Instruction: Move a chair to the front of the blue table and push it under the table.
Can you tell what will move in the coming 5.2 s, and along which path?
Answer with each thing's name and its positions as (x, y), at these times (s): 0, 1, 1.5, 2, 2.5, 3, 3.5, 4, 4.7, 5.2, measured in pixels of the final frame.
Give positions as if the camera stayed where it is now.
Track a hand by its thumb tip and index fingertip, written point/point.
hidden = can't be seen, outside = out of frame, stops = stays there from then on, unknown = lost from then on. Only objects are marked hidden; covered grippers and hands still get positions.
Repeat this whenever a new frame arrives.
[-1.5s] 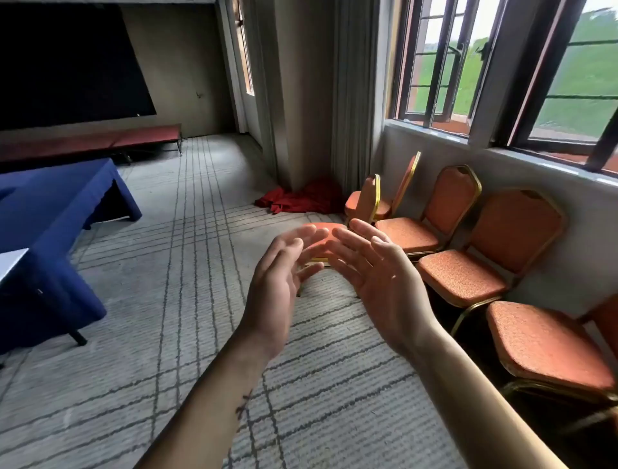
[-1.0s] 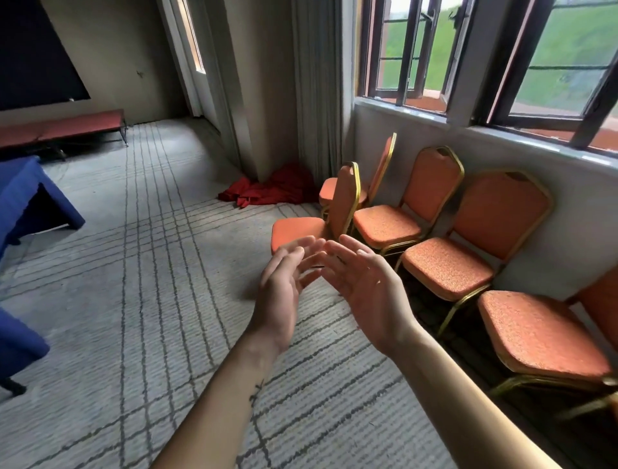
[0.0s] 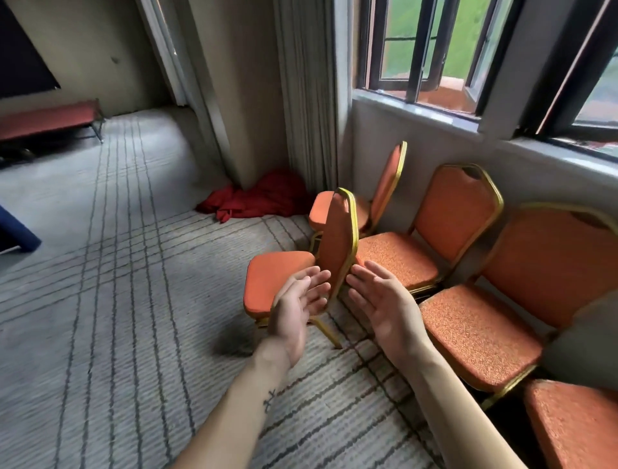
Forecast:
orange padded chair with gold frame: (314, 269) (314, 269) (322, 263) (314, 267) (296, 266) (280, 271) (272, 275) (269, 267) (242, 254) (190, 245)
left hand: (307, 279)/(319, 270) (347, 184)/(350, 183) (354, 192)/(349, 194) (350, 195)/(340, 197) (300, 188)/(296, 192) (258, 188)/(254, 191) (231, 203)/(227, 200) (223, 189)/(211, 194) (187, 171)/(182, 182) (132, 167)/(124, 176)
right hand: (373, 281)/(364, 263) (360, 173)/(357, 171) (355, 181)/(348, 180) (346, 187)/(335, 186) (305, 183)/(293, 184) (268, 186)/(266, 188) (246, 192)/(248, 189) (236, 181)/(241, 181) (198, 167)/(208, 167) (145, 164)/(154, 161)

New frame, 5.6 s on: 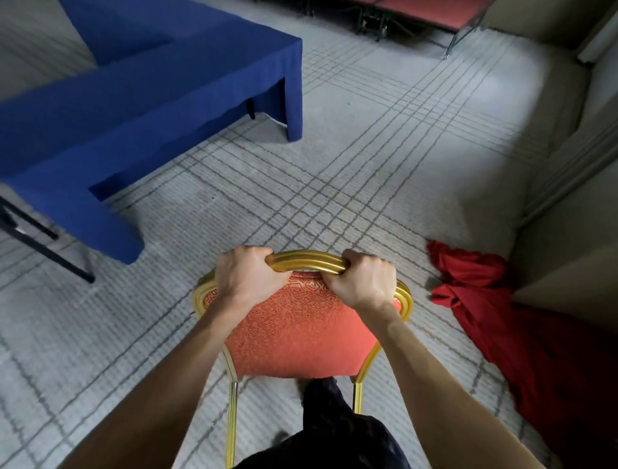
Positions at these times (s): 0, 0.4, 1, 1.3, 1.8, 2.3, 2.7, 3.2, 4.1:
orange padded chair with gold frame: (301, 338) (306, 223) (285, 122) (281, 89) (281, 52) (267, 29) (264, 20) (262, 7) (267, 18)
left hand: (290, 266)/(265, 274) (295, 171)/(277, 179) (278, 87)/(264, 96) (274, 59)/(262, 68) (268, 29)/(261, 32) (254, 13)/(248, 14) (248, 6)/(243, 6) (245, 5)/outside (255, 14)/(252, 15)
right hand: (325, 266)/(345, 270) (324, 173)/(339, 177) (296, 84)/(311, 89) (292, 57)/(305, 64) (283, 28)/(293, 31) (267, 11)/(276, 12) (263, 9)/(270, 8) outside (263, 7)/(268, 10)

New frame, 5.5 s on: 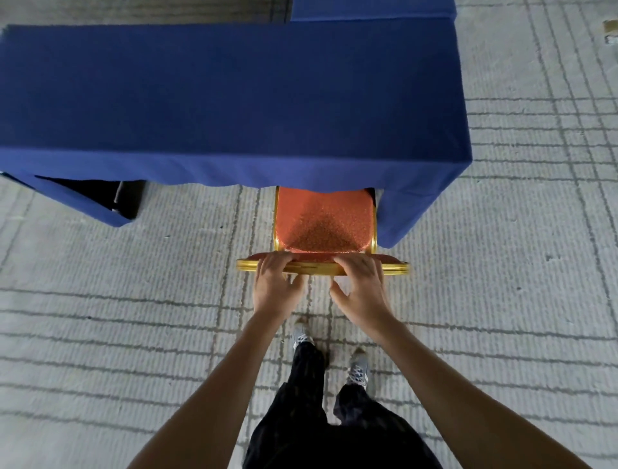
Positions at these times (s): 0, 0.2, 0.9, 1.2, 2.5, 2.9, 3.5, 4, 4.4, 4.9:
orange padded chair with gold frame: (324, 242) (323, 242) (311, 216) (310, 189) (321, 135) (315, 143) (315, 143) hidden hidden hidden
left hand: (303, 274)/(300, 258) (281, 265)/(285, 264) (289, 232)/(295, 231) (293, 196)/(299, 196) (281, 138)/(304, 157) (187, 182)/(206, 178) outside outside outside outside
right hand: (331, 281)/(336, 261) (330, 280)/(324, 286) (333, 234)/(329, 230) (336, 194)/(329, 193) (323, 130)/(302, 163) (213, 143)/(203, 168) outside outside outside outside

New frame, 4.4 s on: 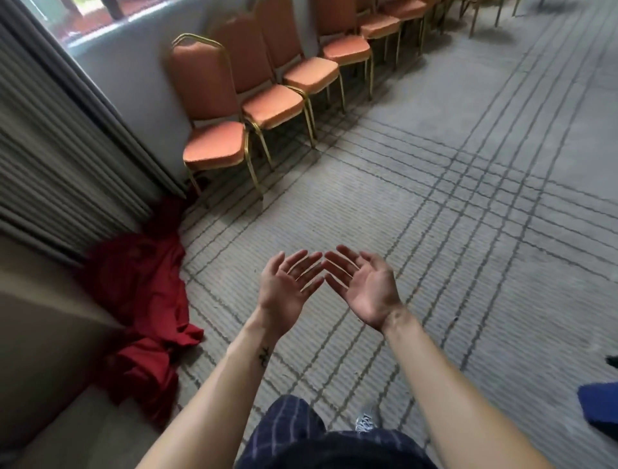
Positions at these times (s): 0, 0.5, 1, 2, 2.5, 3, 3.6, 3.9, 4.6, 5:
orange padded chair with gold frame: (212, 128) (212, 128) (212, 128) (212, 128) (212, 128) (212, 128) (212, 128) (215, 127) (212, 142) (202, 146)
left hand: (286, 254)/(307, 254) (231, 174)/(249, 175) (210, 120)/(227, 122) (202, 46)/(212, 48) (198, 29)/(206, 30) (196, 21)/(201, 22) (186, 28)/(189, 33) (185, 29)/(190, 31) (177, 32)/(173, 38) (160, 34)/(162, 34)
right hand: (359, 252)/(337, 250) (283, 165)/(269, 169) (258, 110)/(248, 114) (229, 33)/(223, 39) (221, 15)/(218, 22) (209, 6)/(204, 11) (194, 18)/(189, 19) (192, 24)/(188, 26) (178, 30)/(173, 30) (163, 28)/(155, 31)

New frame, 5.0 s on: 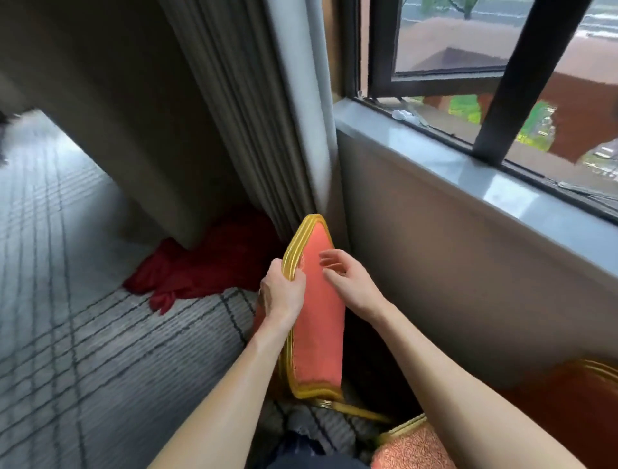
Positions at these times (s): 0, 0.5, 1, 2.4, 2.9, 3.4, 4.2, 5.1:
orange padded chair with gold frame: (309, 324) (291, 325) (279, 325) (191, 330) (178, 331) (175, 322) (97, 334) outside
left hand: (298, 269)/(295, 275) (220, 273)/(215, 282) (173, 284)/(165, 292) (58, 288)/(44, 296) (47, 276)/(33, 275) (21, 268)/(7, 274) outside outside
right hand: (326, 272)/(318, 256) (237, 265)/(218, 241) (187, 263)/(180, 249) (91, 273)/(87, 261) (59, 261)/(72, 247) (39, 248)/(55, 240) outside outside

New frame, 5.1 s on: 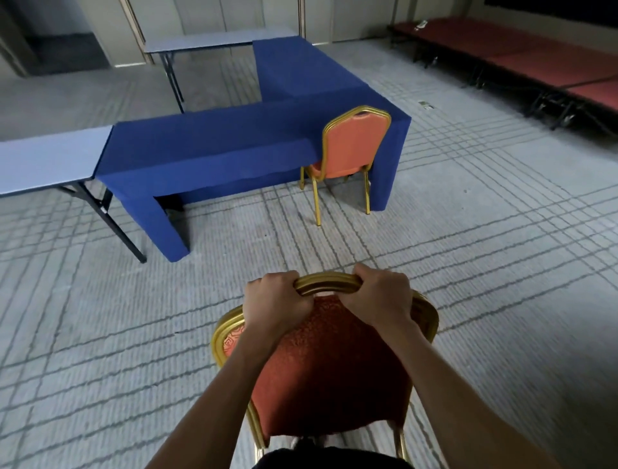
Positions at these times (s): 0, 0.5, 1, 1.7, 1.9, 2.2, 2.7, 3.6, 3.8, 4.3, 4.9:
orange padded chair with gold frame: (328, 372) (336, 247) (316, 197) (269, 144) (270, 133) (273, 122) (280, 101) (286, 122) (287, 128) (288, 144) (289, 139)
left hand: (307, 292)/(292, 296) (316, 207)/(307, 207) (296, 166)/(287, 169) (254, 122)/(248, 123) (256, 112)/(249, 111) (261, 101)/(255, 101) (266, 88)/(263, 84) (282, 115)/(280, 117) (285, 124)/(282, 124) (287, 145)/(286, 144) (286, 150)/(286, 147)
right hand: (338, 291)/(357, 287) (339, 203)/(353, 203) (315, 165)/(326, 163) (271, 115)/(281, 116) (273, 106)/(283, 108) (277, 100)/(286, 101) (283, 86)/(289, 88) (288, 118)/(292, 116) (291, 124)/(292, 125) (297, 149)/(296, 146) (307, 133)/(304, 133)

